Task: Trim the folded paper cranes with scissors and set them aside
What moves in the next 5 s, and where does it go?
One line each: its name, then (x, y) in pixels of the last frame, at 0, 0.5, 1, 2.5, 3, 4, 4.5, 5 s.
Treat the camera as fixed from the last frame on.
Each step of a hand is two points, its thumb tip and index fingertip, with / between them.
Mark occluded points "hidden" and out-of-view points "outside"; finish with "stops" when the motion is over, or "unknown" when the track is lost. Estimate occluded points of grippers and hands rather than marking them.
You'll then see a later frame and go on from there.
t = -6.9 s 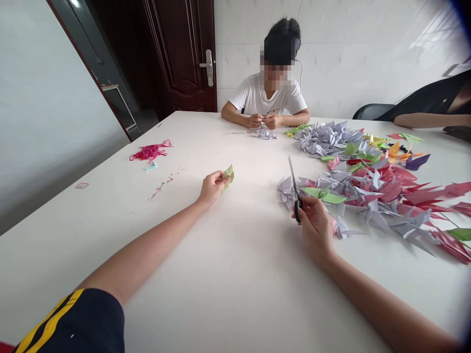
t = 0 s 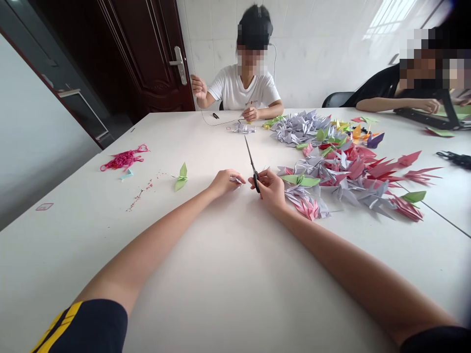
black-handled scissors: (254, 170) (256, 179) (252, 181) (245, 193) stops
pale lavender paper crane: (236, 180) (228, 180) (226, 177) stops
left hand: (239, 185)/(245, 183) (230, 176)/(230, 182) (225, 176)/(225, 183) (221, 174)/(221, 181) stops
right hand: (248, 179)/(256, 182) (259, 189)/(268, 186) (257, 190)/(266, 184) (247, 202)/(257, 201) stops

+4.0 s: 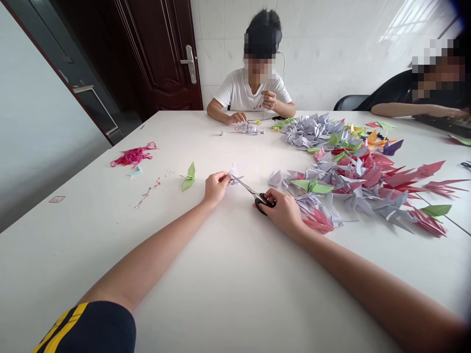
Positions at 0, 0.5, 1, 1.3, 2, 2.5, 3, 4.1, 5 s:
pale lavender paper crane: (234, 176) (234, 176) (235, 176) (234, 176) (225, 172) (222, 174) (224, 173) (228, 174) (228, 174)
left hand: (231, 176)/(232, 182) (231, 176)/(233, 181) (231, 177)/(233, 181) (231, 175)/(232, 180) (222, 173)/(223, 174) (219, 173)/(218, 175) (223, 173)/(219, 172) (225, 176)/(221, 171) (227, 175)/(225, 171)

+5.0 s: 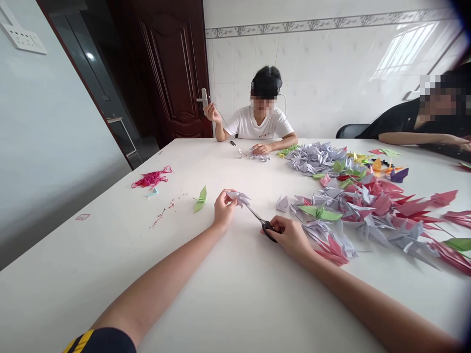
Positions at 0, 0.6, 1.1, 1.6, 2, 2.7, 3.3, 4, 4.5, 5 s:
black-handled scissors: (261, 221) (262, 220) (262, 220) (263, 219) (263, 219) (266, 217) (308, 203) (306, 201) (302, 195) (293, 199)
pale lavender paper crane: (239, 198) (237, 198) (237, 196) (234, 198) (226, 188) (217, 191) (185, 214) stops
pale lavender paper crane: (282, 204) (282, 204) (282, 204) (282, 204) (282, 204) (282, 204) (282, 204) (282, 204) (282, 204) (272, 209)
left hand: (238, 198)/(236, 195) (236, 198)/(234, 196) (236, 198)/(234, 197) (233, 198)/(232, 198) (225, 190)/(220, 192) (217, 189)/(221, 198) (211, 186)/(211, 187) (249, 208)/(251, 203) (255, 217)/(257, 208) (263, 226)/(263, 200)
right hand: (261, 228)/(271, 233) (262, 228)/(272, 232) (262, 227)/(273, 231) (262, 227)/(274, 230) (262, 227)/(274, 231) (266, 225)/(276, 227) (293, 208)/(302, 203) (296, 204)/(301, 201) (291, 202)/(295, 199) (284, 210)/(282, 205)

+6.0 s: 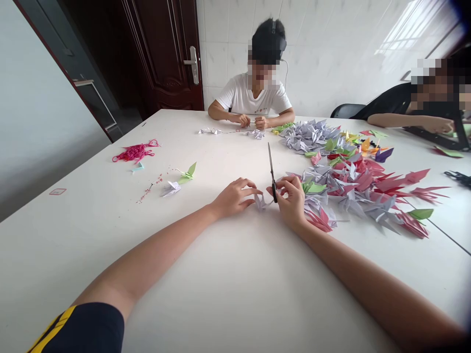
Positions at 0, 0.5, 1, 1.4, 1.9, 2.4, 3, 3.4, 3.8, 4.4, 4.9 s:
black-handled scissors: (272, 177) (283, 175) (275, 178) (266, 181) (274, 180) (266, 181) (262, 181) (266, 180) (267, 180) (264, 179) (262, 181)
pale lavender paper crane: (261, 203) (260, 206) (253, 199) (251, 195) (248, 188) (246, 182) stops
left hand: (252, 198)/(262, 196) (258, 206)/(257, 197) (249, 198)/(257, 187) (247, 194)/(254, 188) (244, 186)/(248, 187) (242, 184)/(246, 182) (253, 191)/(251, 182) (253, 189)/(251, 187) (253, 188)/(248, 183) (248, 183)/(247, 186) (244, 183)/(246, 187)
right hand: (271, 187)/(275, 190) (279, 188)/(281, 189) (269, 187)/(263, 196) (262, 192)/(252, 189) (266, 191)/(257, 188) (265, 193)/(257, 194) (260, 193)/(252, 192) (263, 192)/(253, 190) (263, 191)/(253, 187) (263, 191)/(252, 188) (261, 193)/(249, 191)

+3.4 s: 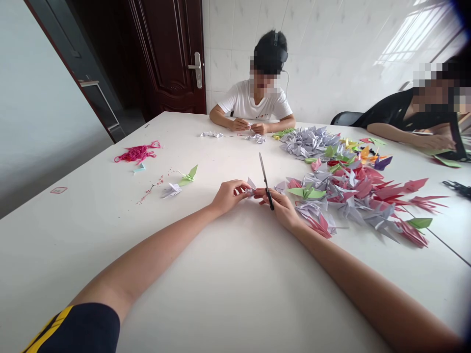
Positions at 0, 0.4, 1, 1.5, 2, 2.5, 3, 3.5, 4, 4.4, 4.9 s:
black-handled scissors: (266, 184) (267, 184) (265, 183) (263, 185) (265, 184) (267, 183) (257, 192) stops
pale lavender paper crane: (251, 188) (251, 187) (250, 186) (248, 188) (248, 188) (239, 182) (232, 178) stops
left hand: (254, 193)/(251, 191) (254, 192)/(249, 187) (248, 187)/(248, 190) (245, 187)/(246, 191) (252, 192)/(244, 193) (239, 180)/(233, 182) (228, 180)/(226, 180) (231, 175)/(231, 175) (234, 181)/(231, 178) stops
right hand: (263, 196)/(253, 194) (264, 195)/(253, 191) (263, 196)/(252, 192) (261, 198)/(250, 195) (264, 194)/(252, 195) (261, 197)/(256, 191) (262, 199)/(260, 195) (262, 199)/(262, 196) (263, 199)/(262, 197) stops

